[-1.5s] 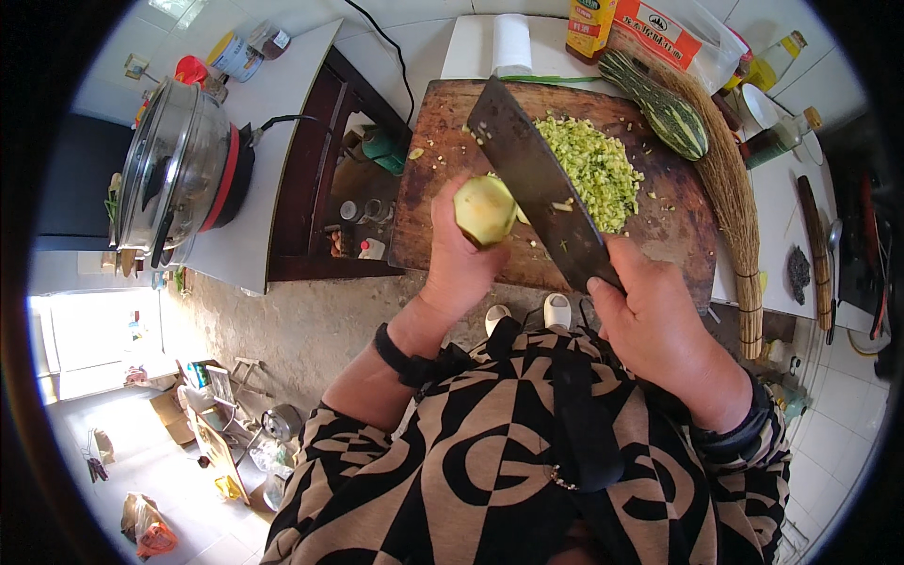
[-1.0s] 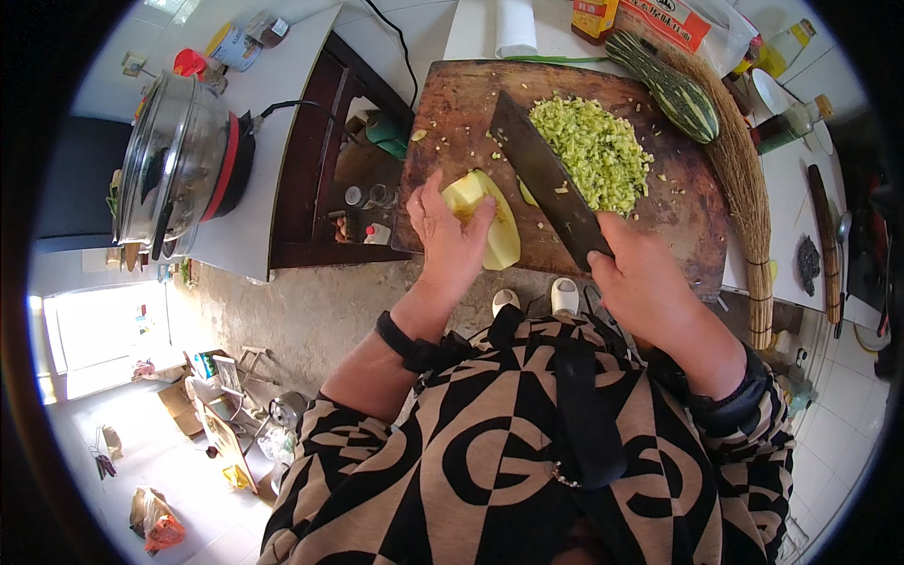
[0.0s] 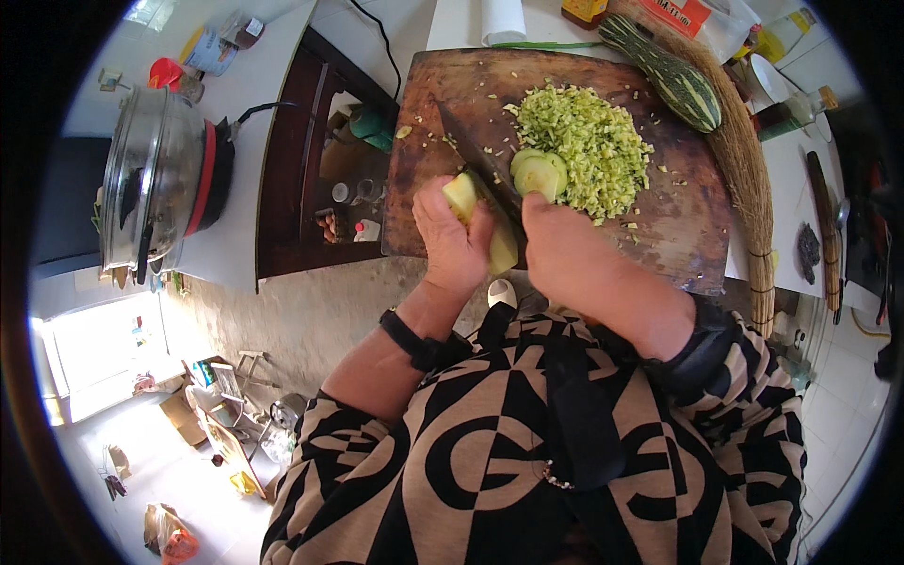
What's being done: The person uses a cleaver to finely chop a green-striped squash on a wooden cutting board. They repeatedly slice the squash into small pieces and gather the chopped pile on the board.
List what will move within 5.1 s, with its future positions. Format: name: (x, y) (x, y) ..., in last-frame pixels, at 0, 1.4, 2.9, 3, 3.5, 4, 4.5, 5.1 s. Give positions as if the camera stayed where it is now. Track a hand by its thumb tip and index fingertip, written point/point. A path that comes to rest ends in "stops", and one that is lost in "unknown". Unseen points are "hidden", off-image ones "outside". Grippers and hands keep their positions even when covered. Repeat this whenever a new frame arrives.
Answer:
cleaver: (487, 177) (505, 161) (594, 153) (602, 152) (597, 159) (558, 174) (539, 180) (539, 183)
large peeled squash chunk: (480, 219) (480, 219) (451, 191) (428, 185) (424, 200) (435, 201) (482, 224) (500, 222)
left hand: (481, 208)/(454, 177) (477, 206)/(449, 179) (428, 167)/(444, 160) (404, 168)/(439, 163) (398, 193)/(389, 183) (452, 215)/(399, 213) (510, 259)/(465, 225) (528, 251)/(508, 208)
right hand: (541, 244)/(540, 224) (553, 226)/(559, 211) (611, 213)/(616, 205) (617, 216)/(623, 208) (616, 232)/(621, 218) (599, 244)/(605, 229) (588, 253)/(589, 230) (593, 253)/(597, 232)

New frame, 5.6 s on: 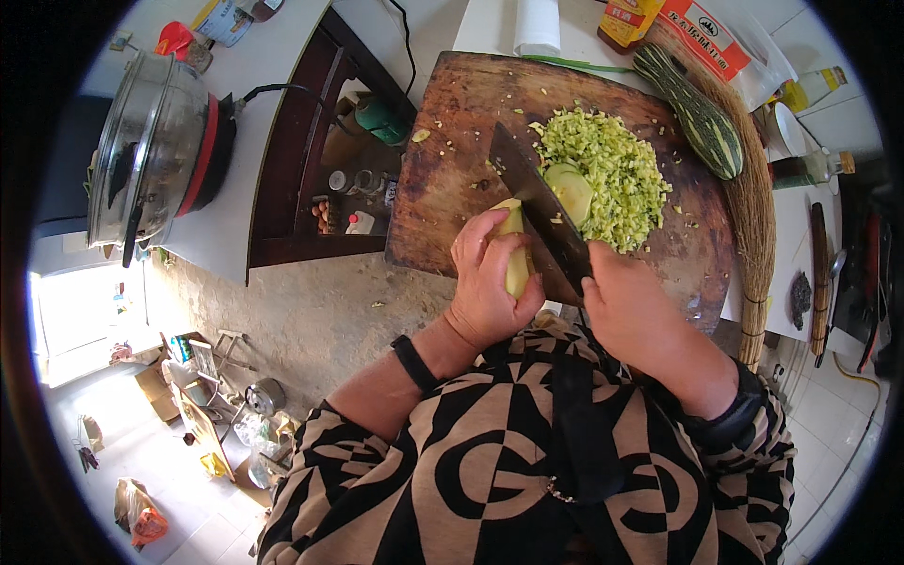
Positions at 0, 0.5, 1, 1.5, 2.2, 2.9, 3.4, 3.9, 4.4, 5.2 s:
cleaver: (541, 205) (548, 198) (547, 180) (524, 188) (519, 183) (538, 187) (532, 187) (539, 170) (537, 187) (534, 163)
right hand: (587, 281)/(593, 263) (601, 279)/(604, 252) (594, 266)/(598, 240) (573, 258)/(576, 237) (565, 253)/(569, 230) (588, 260)/(591, 237) (595, 269)/(599, 247) (582, 246)/(587, 221) (597, 277)/(600, 250) (568, 230)/(578, 215)

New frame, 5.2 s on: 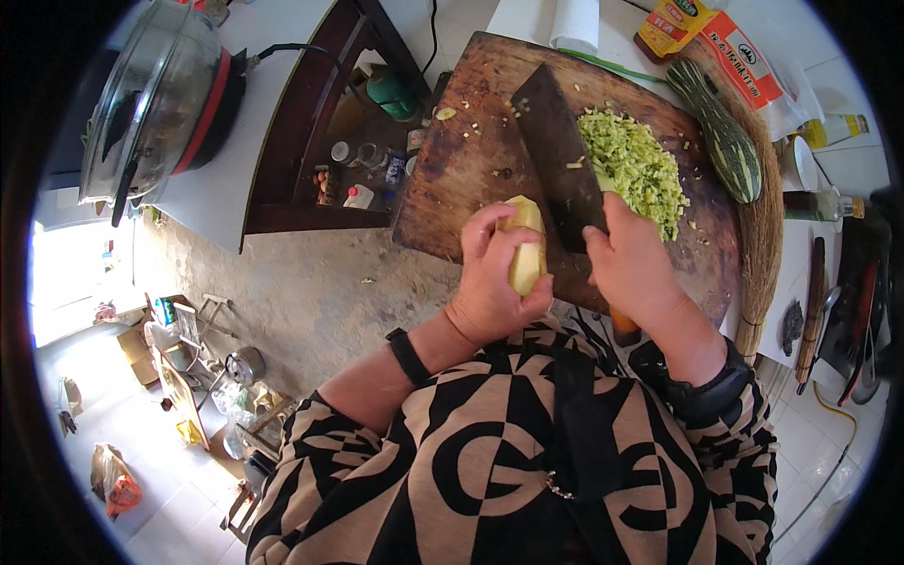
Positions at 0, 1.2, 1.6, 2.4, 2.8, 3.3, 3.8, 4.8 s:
cleaver: (561, 158) (706, 194) (727, 230) (733, 240) (731, 248) (725, 244) (720, 245) (656, 219)
large peeled squash chunk: (524, 244) (485, 101) (529, 60) (528, 67) stops
stack of squash slices: (594, 192) (594, 192) (594, 192) (597, 203) (587, 200) (590, 211) (577, 218) (574, 221)
left hand: (538, 275)/(534, 235) (507, 102)/(467, 75) (547, 92)/(512, 42) (560, 201)/(592, 162) (555, 198)/(579, 158) (573, 211)/(577, 172) (554, 212)/(565, 190) (555, 223)/(551, 187)
right hand: (587, 231)/(597, 216) (700, 264)/(698, 257) (714, 300)/(713, 286) (717, 310)/(716, 288) (716, 318)/(716, 294) (712, 315)/(710, 302) (709, 315)/(707, 307) (668, 297)/(673, 277)

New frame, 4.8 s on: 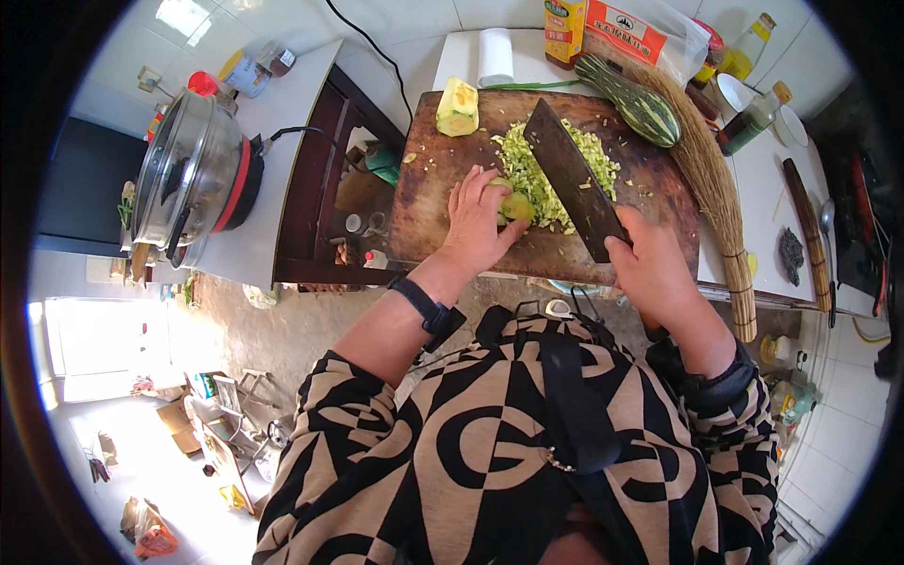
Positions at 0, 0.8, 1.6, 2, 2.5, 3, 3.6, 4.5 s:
cleaver: (575, 181) (584, 184) (539, 186) (515, 193) (500, 183) (498, 185) (488, 183) (499, 173)
small green-yellow squash end piece: hidden (521, 196) (432, 185) stops
left hand: (516, 223)/(503, 194) (506, 213)/(498, 199) (496, 204)/(494, 192) stops
right hand: (612, 241)/(613, 224) (620, 245)/(622, 230) (594, 242)/(589, 218) (574, 248)/(570, 227) (560, 241)/(556, 218) (557, 241)/(549, 219) (551, 243)/(546, 218) (555, 237)/(550, 212)

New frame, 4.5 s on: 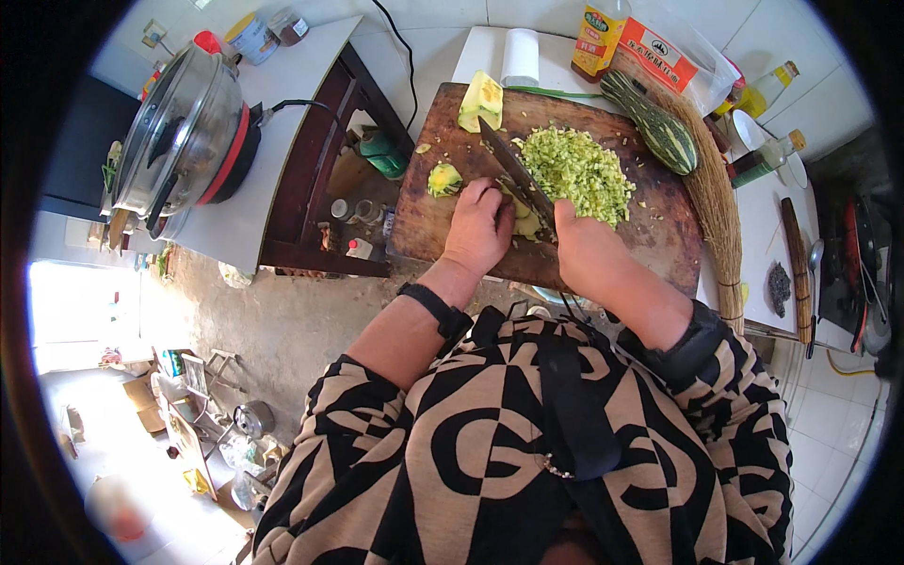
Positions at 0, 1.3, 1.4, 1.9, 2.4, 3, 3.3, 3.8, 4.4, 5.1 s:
cleaver: (518, 177) (505, 187) (499, 187) (499, 185) (507, 185) (509, 179) (490, 188) (495, 190) (489, 184) (528, 174)
stack of squash slices: (524, 218) (523, 222) (522, 217) (519, 205) (522, 220) (523, 220) (520, 202) (521, 202) (519, 198) (525, 216)
right hand: (568, 249)/(566, 223) (558, 259)/(557, 239) (560, 264)/(556, 243) (544, 250)/(541, 229) (562, 260)/(559, 233) (555, 251)/(555, 231) (551, 262)/(547, 241) (556, 264)/(553, 242) (544, 260)/(541, 236) (572, 236)/(574, 211)

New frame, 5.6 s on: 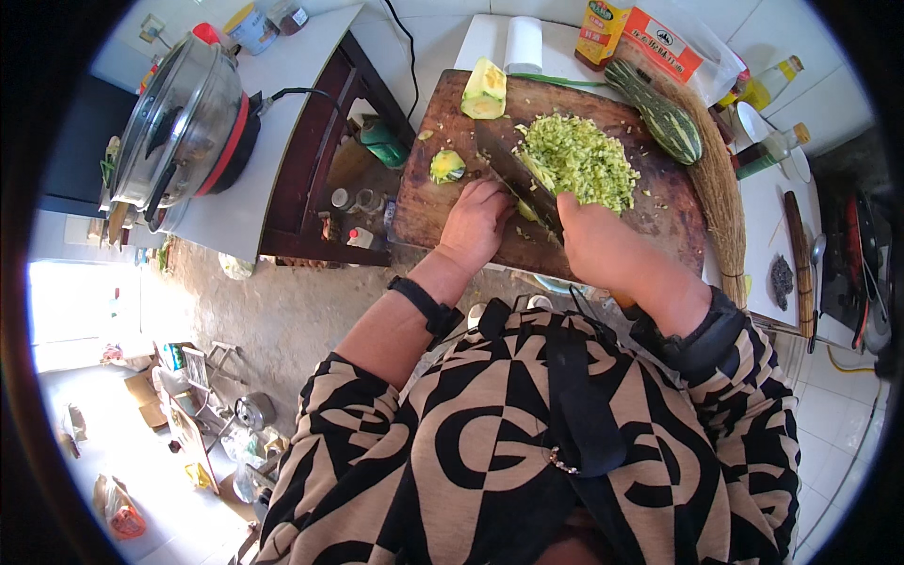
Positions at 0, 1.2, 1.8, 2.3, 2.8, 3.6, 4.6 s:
cleaver: (521, 181) (509, 173) (506, 168) (532, 153) (510, 174) (494, 174) (522, 166)
stack of squash slices: (531, 202) (531, 183) (530, 178) (535, 174) stops
right hand: (577, 241)/(571, 211) (558, 226)/(562, 206) (553, 222)/(557, 203) (561, 206)/(571, 191) (568, 240)/(566, 213) (559, 238)/(558, 217) (569, 228)/(568, 207)

